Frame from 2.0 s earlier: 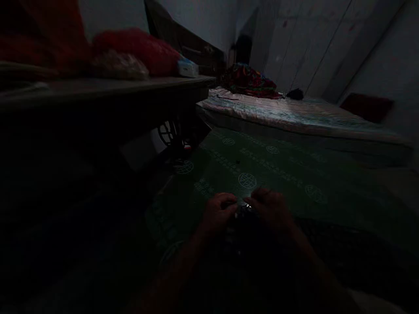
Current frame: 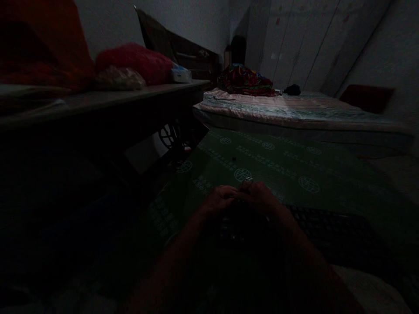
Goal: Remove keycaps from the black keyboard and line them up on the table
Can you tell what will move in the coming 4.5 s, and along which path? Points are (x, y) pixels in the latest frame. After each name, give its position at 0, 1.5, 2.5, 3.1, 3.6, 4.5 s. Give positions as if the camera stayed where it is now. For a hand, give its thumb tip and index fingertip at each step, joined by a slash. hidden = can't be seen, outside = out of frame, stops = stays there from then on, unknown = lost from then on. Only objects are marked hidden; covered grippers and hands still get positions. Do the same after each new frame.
thin metal prying tool: (246, 181) (243, 190) (255, 181) (252, 186) (242, 192) (254, 182)
left hand: (237, 200)/(241, 200) (234, 203)/(240, 201) (235, 204)/(241, 200) (238, 198)/(240, 194) (232, 189)/(232, 192) (238, 197)/(239, 199)
right hand: (237, 194)/(240, 198) (245, 196)/(243, 197) (239, 189)/(242, 197) (244, 187)/(253, 201) (247, 207)/(248, 210) (242, 184)/(244, 189)

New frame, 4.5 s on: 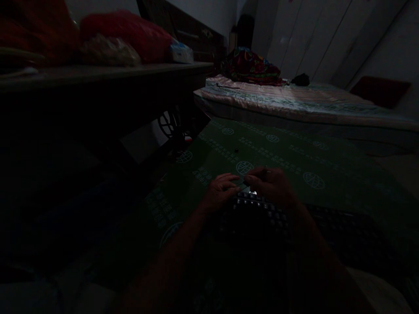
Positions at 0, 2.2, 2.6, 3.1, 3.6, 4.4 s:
thin metal prying tool: (258, 175) (243, 173) (241, 175) (246, 172) (251, 167) (259, 164)
left hand: (239, 191)/(240, 192) (239, 196)/(240, 196) (238, 196)/(234, 199) (242, 196)/(240, 200) (239, 188)/(239, 185) (233, 185)/(231, 181)
right hand: (246, 178)/(246, 183) (238, 181)/(237, 187) (236, 179)/(235, 188) (242, 175)/(239, 187) (243, 172)/(237, 178) (251, 165)/(246, 169)

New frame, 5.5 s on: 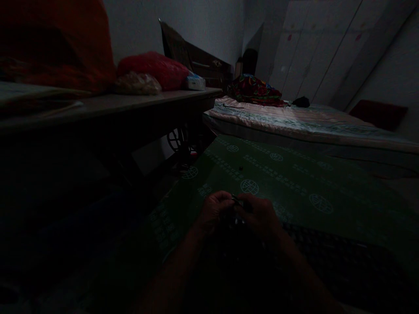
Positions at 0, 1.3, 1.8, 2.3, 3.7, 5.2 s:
thin metal prying tool: (241, 201) (245, 200) (246, 199) (258, 187) (247, 162) (259, 159)
black keycap: (234, 199) (233, 205) (235, 204) (246, 191) (244, 169) (246, 168)
left hand: (236, 203)/(231, 200) (232, 202)/(231, 204) (231, 203)/(232, 204) (228, 197)/(228, 199) stops
right hand: (238, 207)/(235, 202) (234, 209)/(232, 205) (236, 209)/(234, 206) (248, 197)/(247, 193) (247, 170)/(245, 170) (253, 161)/(254, 168)

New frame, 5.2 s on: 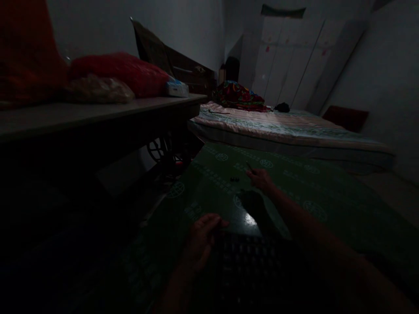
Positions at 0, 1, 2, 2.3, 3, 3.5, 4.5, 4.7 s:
thin metal prying tool: (252, 170) (280, 222) (273, 223) (274, 224) (268, 222) (264, 220) (262, 216) (262, 217)
left hand: (221, 219)/(220, 220) (240, 233)/(240, 228) (248, 245)/(255, 241) (248, 244)/(255, 241) (246, 243)/(252, 240) (244, 245)/(250, 242) (253, 242)/(256, 236) (254, 243)/(256, 242)
right hand: (246, 172)/(247, 179) (263, 232)/(263, 232) (257, 230)/(258, 235) (257, 230)/(259, 236) (254, 227)/(259, 237) (253, 228)/(259, 239) (252, 223)/(253, 233) (252, 223)/(252, 232)

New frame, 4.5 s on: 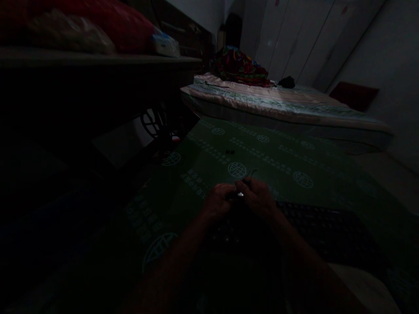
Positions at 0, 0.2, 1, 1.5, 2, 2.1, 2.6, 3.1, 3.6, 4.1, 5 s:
thin metal prying tool: (248, 179) (248, 179) (251, 179) (254, 178) (251, 183) (251, 183) (258, 181) (258, 182) (260, 182) (256, 177) (231, 176)
black keycap: hidden hidden hidden hidden hidden hidden (231, 188) (231, 188) (232, 188) (243, 180) (219, 174)
left hand: (239, 201)/(242, 196) (240, 201)/(242, 201) (241, 199)/(238, 205) (239, 198)/(243, 200) (234, 194)/(235, 190) (233, 194)/(234, 189) (233, 193)/(234, 188) (231, 193)/(231, 187) (229, 193)/(231, 184) (225, 186)/(223, 185) (217, 182)/(214, 181)
right hand: (238, 184)/(239, 193) (239, 184)/(238, 192) (242, 183)/(239, 193) (245, 179)/(241, 189) (239, 184)/(236, 192) (240, 184)/(235, 190) (243, 182)/(233, 185) (243, 183)/(235, 185) (243, 182)/(238, 182) (249, 179)/(243, 180) (225, 177)/(223, 179)

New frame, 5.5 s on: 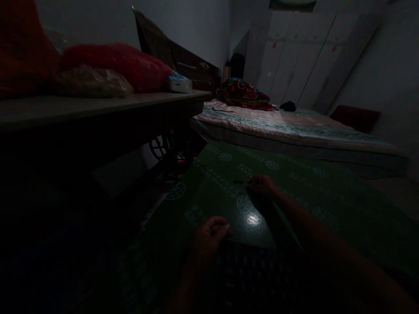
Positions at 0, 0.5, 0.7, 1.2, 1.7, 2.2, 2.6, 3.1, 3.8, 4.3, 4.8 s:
thin metal prying tool: (251, 180) (249, 178) (250, 178) (250, 178) (262, 182) (285, 188) (304, 248) outside (297, 246) (277, 248) (280, 257)
left hand: (229, 227)/(227, 227) (229, 228)/(228, 227) (229, 228)/(228, 228) (229, 228)/(228, 228) (229, 228)/(228, 227) (233, 228)/(231, 225) (234, 231)/(231, 227) (231, 231)/(228, 227) (260, 288)/(260, 277) (263, 306)/(265, 302) (258, 287)/(260, 280)
right hand: (252, 185)/(251, 187) (249, 184)/(248, 185) (249, 183)/(248, 185) (249, 184)/(248, 184) (249, 179)/(251, 182) (284, 178)/(279, 196) (300, 241)/(293, 250) outside/(313, 283) (289, 286)/(285, 233) (264, 285)/(263, 233) (305, 277)/(311, 226)

